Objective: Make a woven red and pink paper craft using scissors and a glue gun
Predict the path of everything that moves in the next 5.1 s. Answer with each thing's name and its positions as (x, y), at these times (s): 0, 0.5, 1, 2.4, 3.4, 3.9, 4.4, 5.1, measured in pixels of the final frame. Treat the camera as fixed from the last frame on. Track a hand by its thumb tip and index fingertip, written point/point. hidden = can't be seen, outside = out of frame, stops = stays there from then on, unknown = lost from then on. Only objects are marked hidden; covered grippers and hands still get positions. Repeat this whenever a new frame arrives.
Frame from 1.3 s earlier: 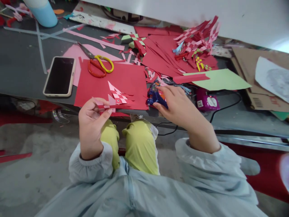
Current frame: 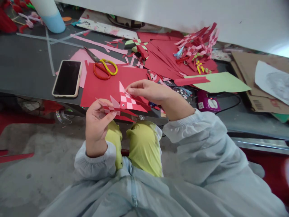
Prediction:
small woven red and pink paper fish: (111, 108) (112, 109) (113, 109) (114, 111) (114, 111) (114, 111) (115, 111) (117, 113)
larger woven red and pink paper fish piece: (128, 101) (131, 99) (132, 102) (130, 105) (129, 105) (128, 106) (131, 104) (132, 106)
left hand: (119, 112)/(112, 109) (119, 110)/(111, 106) (123, 110)/(116, 104) (122, 109)/(116, 108) (122, 113)/(118, 102) (123, 113)/(119, 104) (126, 113)/(119, 110) (127, 116)/(124, 115)
right hand: (124, 91)/(126, 97) (134, 88)/(134, 81) (138, 90)/(138, 79) (136, 94)/(134, 84) (138, 94)/(135, 86) (137, 97)/(135, 87) (139, 94)/(141, 83) (139, 95)/(139, 86)

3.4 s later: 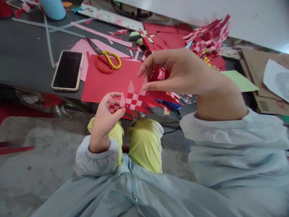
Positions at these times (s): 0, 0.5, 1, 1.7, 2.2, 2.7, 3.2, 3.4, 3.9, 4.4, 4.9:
small woven red and pink paper fish: (116, 107) (116, 108) (117, 107) (119, 110) (119, 108) (116, 95) (120, 83) (123, 72) (125, 75) (124, 77) (115, 81)
larger woven red and pink paper fish piece: (135, 101) (134, 102) (138, 100) (138, 103) (139, 101) (140, 96) (143, 91) (144, 83) (138, 83) (137, 85) (133, 91)
left hand: (125, 110)/(121, 97) (125, 110)/(122, 100) (129, 110)/(122, 106) (129, 112)/(127, 111) (132, 114)/(125, 107) (120, 100)/(117, 94) (125, 105)/(117, 96) (117, 99)/(115, 94) (129, 115)/(128, 114) (133, 120)/(131, 125) (128, 101)/(123, 105)
right hand: (144, 90)/(141, 80) (143, 93)/(141, 82) (145, 90)/(148, 78) (145, 91)/(146, 81) (148, 90)/(148, 80) (151, 90)/(154, 80) (153, 91)/(158, 85) (158, 84)/(163, 79) (150, 86)/(155, 82) (148, 86)/(152, 83) (145, 90)/(148, 86)

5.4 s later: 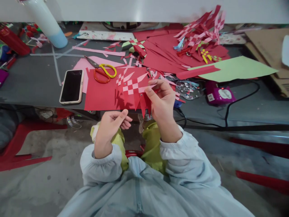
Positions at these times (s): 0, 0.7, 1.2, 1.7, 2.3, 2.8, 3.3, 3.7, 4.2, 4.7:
small woven red and pink paper fish: (120, 80) (118, 80) (108, 88) (117, 83) (119, 78) (121, 80) (125, 75) (128, 71) (135, 67) (130, 71)
larger woven red and pink paper fish piece: (134, 87) (133, 88) (125, 97) (131, 90) (133, 87) (131, 89) (131, 89) (138, 81) (143, 79) (140, 82)
left hand: (132, 111)/(130, 120) (139, 114)/(132, 109) (130, 103)/(125, 103) (135, 109)/(131, 111) (115, 109)/(112, 112) (137, 111)/(131, 111) (134, 102)/(132, 106) (136, 109)/(132, 111) (115, 112)/(112, 113) (127, 121)/(126, 126)
right hand: (145, 88)/(148, 85) (145, 89)/(148, 86) (137, 96)/(140, 91) (144, 91)/(147, 87) (146, 88)/(148, 85) (142, 89)/(145, 86) (142, 90)/(145, 87) (151, 86)/(153, 82) (157, 84)/(158, 78) (154, 85)/(155, 81)

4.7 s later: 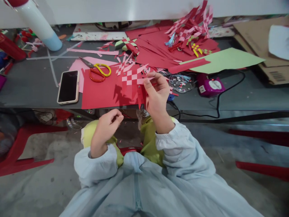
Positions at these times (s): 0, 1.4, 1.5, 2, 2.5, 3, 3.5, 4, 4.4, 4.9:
small woven red and pink paper fish: (122, 69) (114, 81) (117, 87) (116, 84) stops
larger woven red and pink paper fish piece: (132, 78) (122, 93) (124, 97) stops
left hand: (123, 117)/(122, 122) (135, 108)/(133, 111) (136, 110)/(134, 113) (139, 124)/(136, 126) (140, 126)/(135, 117) (138, 114)/(135, 116) (140, 118)/(139, 122) (135, 116)/(135, 114) (126, 115)/(125, 117) (116, 117)/(114, 124)
right hand: (145, 81)/(146, 77) (127, 92)/(132, 88) (127, 92)/(132, 88) (127, 92)/(130, 89) stops

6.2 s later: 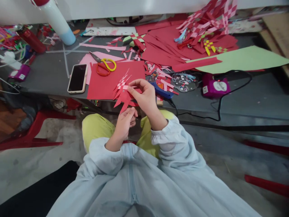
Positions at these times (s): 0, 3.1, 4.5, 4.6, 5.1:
small woven red and pink paper fish: (121, 82) (129, 69) (137, 52) (137, 53) (131, 59)
larger woven red and pink paper fish piece: (124, 92) (131, 83) (141, 61) (141, 63) (133, 69)
left hand: (135, 107)/(136, 117) (135, 115)/(134, 114) (131, 107)/(132, 109) (129, 107)/(136, 98) (130, 74)/(130, 77)
right hand: (128, 88)/(130, 87) (137, 82)/(136, 81) (147, 54)/(149, 57) (146, 56)/(148, 58) (138, 66)/(137, 66)

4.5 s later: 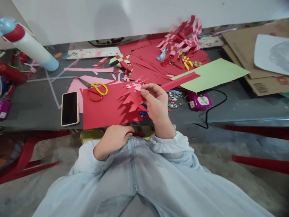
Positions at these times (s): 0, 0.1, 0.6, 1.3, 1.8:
small woven red and pink paper fish: (130, 86) (130, 86) (126, 92) (132, 89) (126, 95)
larger woven red and pink paper fish piece: (136, 94) (135, 95) (129, 100) (135, 98) (129, 103)
left hand: (133, 133)/(133, 132) (131, 134)/(135, 122) (128, 108)/(127, 105) (127, 115)/(125, 115) (127, 111)/(125, 111)
right hand: (141, 90)/(142, 89) (140, 90)/(141, 89) (133, 98)/(132, 98) (140, 96)/(139, 96) (134, 101)/(133, 101)

